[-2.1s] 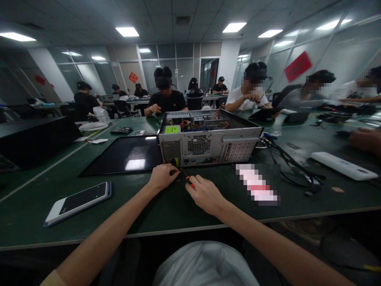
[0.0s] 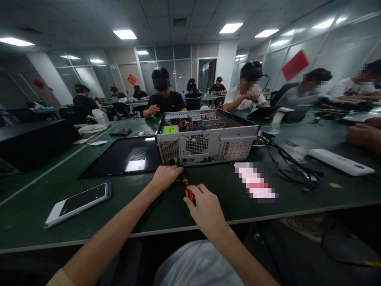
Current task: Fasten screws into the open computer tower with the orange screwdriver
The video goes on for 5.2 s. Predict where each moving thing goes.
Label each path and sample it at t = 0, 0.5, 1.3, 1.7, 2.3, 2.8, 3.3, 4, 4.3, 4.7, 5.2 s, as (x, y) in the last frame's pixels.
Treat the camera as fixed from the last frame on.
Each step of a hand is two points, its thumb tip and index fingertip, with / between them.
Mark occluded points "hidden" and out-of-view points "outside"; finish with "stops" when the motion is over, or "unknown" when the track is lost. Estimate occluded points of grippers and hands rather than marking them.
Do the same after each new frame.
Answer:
orange and black screwdriver: (187, 188) (183, 188) (186, 183) (184, 183) (182, 181) (185, 179) (186, 187) (186, 187) (185, 186) (187, 187) (182, 186)
right hand: (187, 197)/(186, 188) (177, 202)/(180, 191) (186, 189)/(186, 184) (178, 191)/(185, 183) (183, 183)/(186, 181) (186, 181)/(188, 181) (185, 196)/(189, 195) (184, 197)/(188, 192) (184, 194)/(189, 193) (186, 194)/(192, 192) (176, 192)/(185, 192)

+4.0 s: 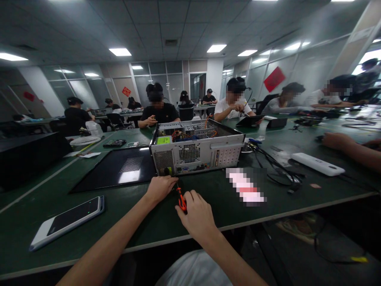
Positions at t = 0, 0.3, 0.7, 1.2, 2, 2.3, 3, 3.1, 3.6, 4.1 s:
right hand: (179, 206)/(183, 201) (179, 203)/(184, 201) (181, 202)/(186, 201) (171, 202)/(180, 201) (171, 205)/(183, 202) (173, 209)/(180, 204) (173, 206)/(182, 202) (178, 205)/(181, 203) stops

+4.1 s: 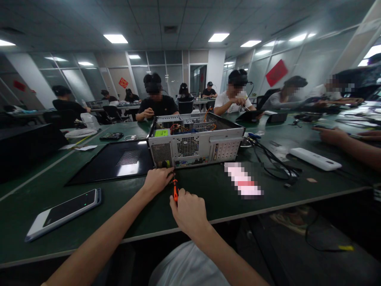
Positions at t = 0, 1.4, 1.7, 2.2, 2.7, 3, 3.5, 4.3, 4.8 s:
left hand: (173, 174)/(173, 169) (173, 174)/(171, 172) (173, 174)/(172, 172) (173, 174)/(171, 171) (172, 174)/(172, 171) (173, 174)/(172, 171) (171, 174)/(172, 171) (172, 177)/(175, 174) (169, 179)/(171, 180)
right hand: (174, 196)/(180, 199) (175, 196)/(180, 196) (178, 198)/(177, 193) (179, 199)/(170, 198) (174, 197)/(169, 185) (176, 203)/(166, 199) (172, 200)/(171, 192) (175, 206)/(171, 197) (177, 202)/(168, 196)

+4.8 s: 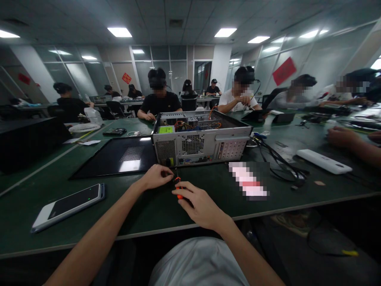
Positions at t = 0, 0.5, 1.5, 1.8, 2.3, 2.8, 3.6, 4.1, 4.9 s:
left hand: (172, 176)/(174, 178) (175, 179)/(175, 180) (165, 176)/(167, 176) stops
right hand: (181, 200)/(171, 194) (179, 203)/(176, 193) (178, 200)/(176, 188) (179, 199)/(171, 194) (177, 200)/(171, 197) (179, 202)/(176, 193) (180, 199)/(170, 195) stops

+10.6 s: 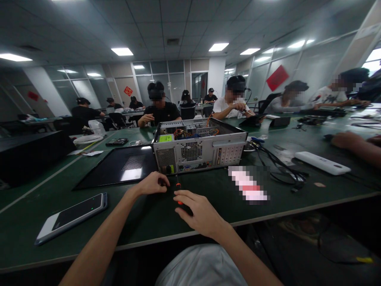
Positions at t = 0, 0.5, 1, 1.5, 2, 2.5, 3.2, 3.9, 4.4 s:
left hand: (165, 189)/(169, 188) (166, 188)/(169, 187) (166, 187)/(168, 186) (166, 186)/(170, 186) (169, 184)/(169, 184) (169, 184)/(168, 184) (168, 183)/(167, 184) (169, 185)/(170, 185) (176, 187)/(181, 183)
right hand: (179, 208)/(172, 202) (178, 206)/(172, 202) (180, 204)/(172, 197) (181, 204)/(171, 201) (178, 206)/(181, 201) (178, 197)/(184, 202) (182, 193)/(185, 202) stops

